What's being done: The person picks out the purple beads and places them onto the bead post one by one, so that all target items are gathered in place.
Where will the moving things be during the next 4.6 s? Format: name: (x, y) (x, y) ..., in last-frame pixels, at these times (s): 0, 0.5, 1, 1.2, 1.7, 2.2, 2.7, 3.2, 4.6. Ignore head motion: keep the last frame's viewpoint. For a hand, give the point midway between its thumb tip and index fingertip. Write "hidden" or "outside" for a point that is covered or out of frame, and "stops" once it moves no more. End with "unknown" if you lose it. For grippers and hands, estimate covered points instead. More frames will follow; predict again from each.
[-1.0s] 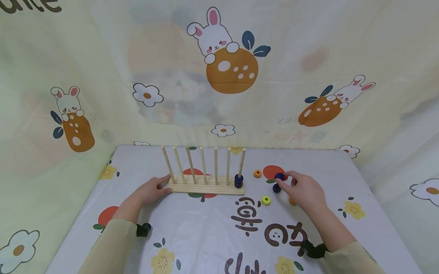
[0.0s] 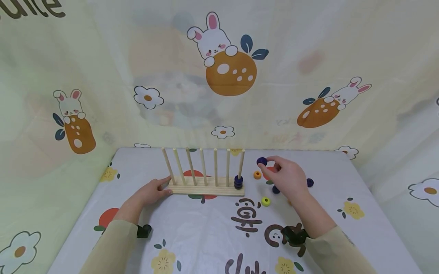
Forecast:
purple bead: (262, 162) (255, 155) (250, 151) (248, 150) (245, 150) (243, 151) (243, 152) (239, 176) (239, 176)
right hand: (268, 163) (261, 156) (256, 152) (254, 152) (250, 151) (249, 151) (250, 152) (250, 153) (281, 172)

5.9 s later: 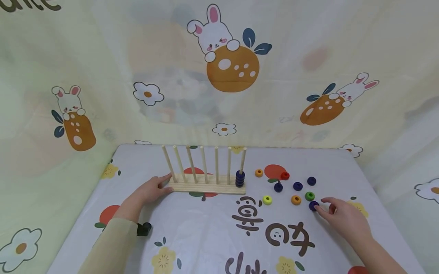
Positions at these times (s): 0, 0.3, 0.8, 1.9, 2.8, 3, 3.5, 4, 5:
purple bead: (313, 205) (314, 205) (314, 205) (313, 200) (295, 188) (292, 185) (285, 180) (275, 173) (258, 154)
right hand: (322, 203) (320, 206) (318, 206) (317, 202) (300, 189) (297, 186) (290, 180) (281, 173) (264, 155)

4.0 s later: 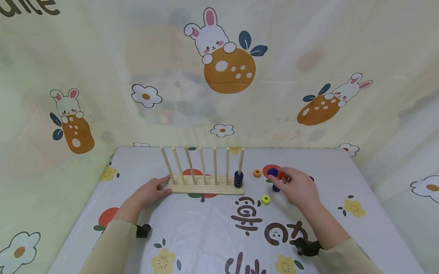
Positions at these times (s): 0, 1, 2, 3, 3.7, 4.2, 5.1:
purple bead: (273, 173) (256, 154) (247, 148) (243, 150) (239, 171) stops
right hand: (279, 173) (262, 155) (254, 150) (248, 151) (249, 152) (251, 155) (264, 168)

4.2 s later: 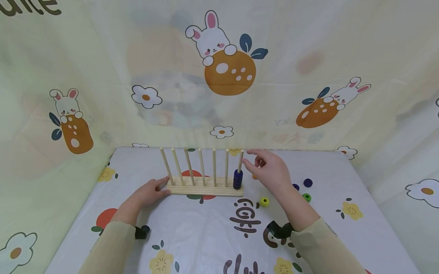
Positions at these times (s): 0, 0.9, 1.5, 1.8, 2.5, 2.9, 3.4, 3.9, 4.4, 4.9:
right hand: (251, 156) (263, 169) (276, 180) (281, 183) (283, 188) stops

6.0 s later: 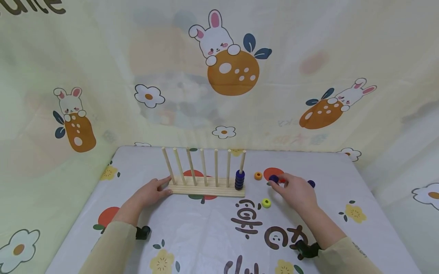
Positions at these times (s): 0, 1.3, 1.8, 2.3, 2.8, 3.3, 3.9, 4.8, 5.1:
purple bead: (274, 180) (258, 159) (251, 151) (251, 148) (247, 149) (245, 150) (244, 153) (241, 170) (241, 170)
right hand: (280, 180) (263, 160) (258, 152) (257, 150) (253, 150) (250, 152) stops

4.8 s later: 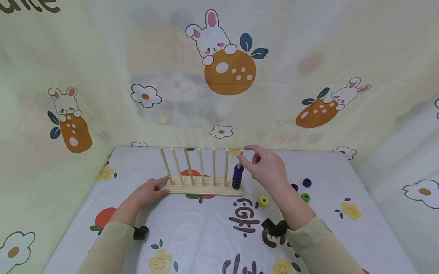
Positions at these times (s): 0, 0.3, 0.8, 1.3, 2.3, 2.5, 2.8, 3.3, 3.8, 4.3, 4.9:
purple bead: (294, 187) (294, 187) (294, 187) (294, 187) (294, 187) (294, 187) (294, 187) (294, 187) (294, 186) (290, 183) (287, 176)
right hand: (248, 153) (249, 154) (258, 159) (278, 166) (301, 182) (300, 185) (300, 188) (300, 189) (299, 187) (297, 184) (293, 176)

